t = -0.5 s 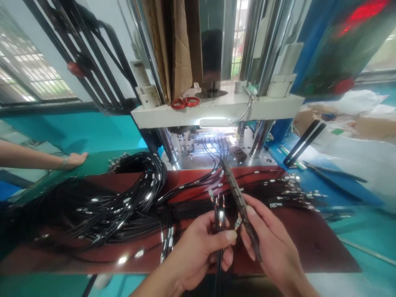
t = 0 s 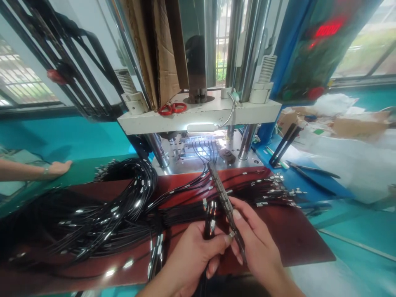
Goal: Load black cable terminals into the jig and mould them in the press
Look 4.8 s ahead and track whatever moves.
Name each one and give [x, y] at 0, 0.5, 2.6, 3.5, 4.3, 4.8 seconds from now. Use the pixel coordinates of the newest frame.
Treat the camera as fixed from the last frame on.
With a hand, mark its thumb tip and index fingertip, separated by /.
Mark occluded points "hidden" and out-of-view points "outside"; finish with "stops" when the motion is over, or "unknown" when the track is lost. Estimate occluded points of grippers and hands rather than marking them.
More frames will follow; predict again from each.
long metal jig bar: [227, 210] [222, 210] hidden [235, 219] [231, 216] [245, 217]
left hand: [232, 234]/[229, 245] [231, 240]/[234, 249] [232, 234]/[228, 240] [226, 227]/[216, 228] [238, 226]/[229, 230] [220, 210]/[221, 212]

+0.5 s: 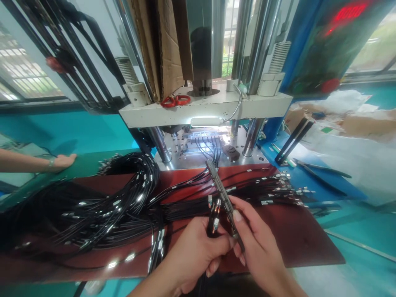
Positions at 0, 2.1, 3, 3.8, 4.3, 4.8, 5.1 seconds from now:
long metal jig bar: [225, 206] hidden [239, 216] [235, 213] [250, 215] stops
left hand: [235, 238]/[238, 247] [236, 232]/[231, 237] [230, 224]/[219, 224] [242, 223]/[232, 228] [224, 207]/[225, 209] [227, 207]/[227, 206] [218, 196]/[226, 201]

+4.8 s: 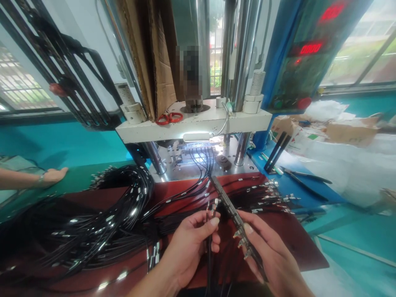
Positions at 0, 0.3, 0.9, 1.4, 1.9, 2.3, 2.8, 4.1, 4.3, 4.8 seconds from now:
bunch of black cables with bare terminals: [210, 239] [205, 239] [222, 253] [222, 253] [220, 248] [219, 247] [222, 248] [217, 251] [216, 254] [218, 249]
left hand: [218, 219]/[218, 218] [210, 208]/[217, 212] [230, 223]/[224, 234] [233, 223]/[228, 232] [215, 217]/[217, 212] [223, 217]/[220, 217] [229, 220]/[223, 222] [223, 216]/[220, 224] [219, 213]/[218, 223] [194, 206]/[197, 208]
right hand: [246, 223]/[236, 213] [246, 224]/[236, 213] [245, 224]/[236, 214] [243, 226]/[236, 215] [250, 226]/[240, 215] [247, 227]/[237, 215] [244, 229]/[235, 216] [244, 231]/[236, 220] [243, 235]/[235, 221] [250, 229]/[243, 219]

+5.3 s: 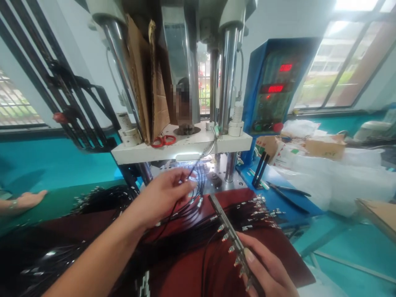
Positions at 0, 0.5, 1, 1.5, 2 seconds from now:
long metal jig bar: [235, 241] [235, 242] [233, 244] [230, 243] [228, 243]
bunch of black cables with bare terminals: [217, 262] [218, 271] [215, 268] [214, 270] [212, 270]
single black cable: [186, 181] [198, 220] [198, 227] [206, 229] [206, 227]
left hand: [199, 182]/[200, 181] [202, 227]/[203, 233] [203, 223]/[207, 229] [211, 228]/[209, 236] [212, 226]/[211, 235]
right hand: [245, 248]/[237, 237] [245, 245]/[238, 234] [242, 246]/[235, 236] [240, 245]/[232, 237] [237, 249]/[228, 237]

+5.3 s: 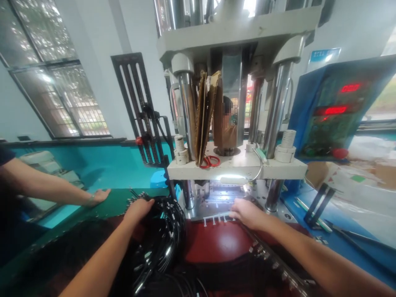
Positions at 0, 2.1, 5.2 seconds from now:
long metal jig bar: [275, 262] [287, 268] hidden
bunch of black cables with bare terminals: [251, 272] [265, 292] [234, 216]
left hand: [157, 198]/[151, 207] [248, 233]/[257, 231] [222, 229]/[227, 223]

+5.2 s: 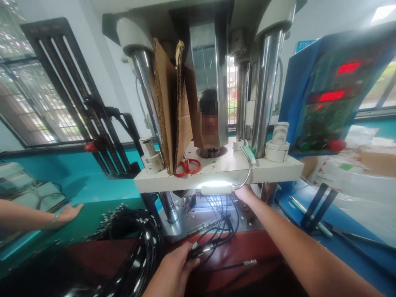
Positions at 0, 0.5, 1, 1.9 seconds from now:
left hand: [203, 256]/[211, 245] [211, 260]/[217, 242] [202, 197]/[207, 190] [205, 200]/[210, 198]

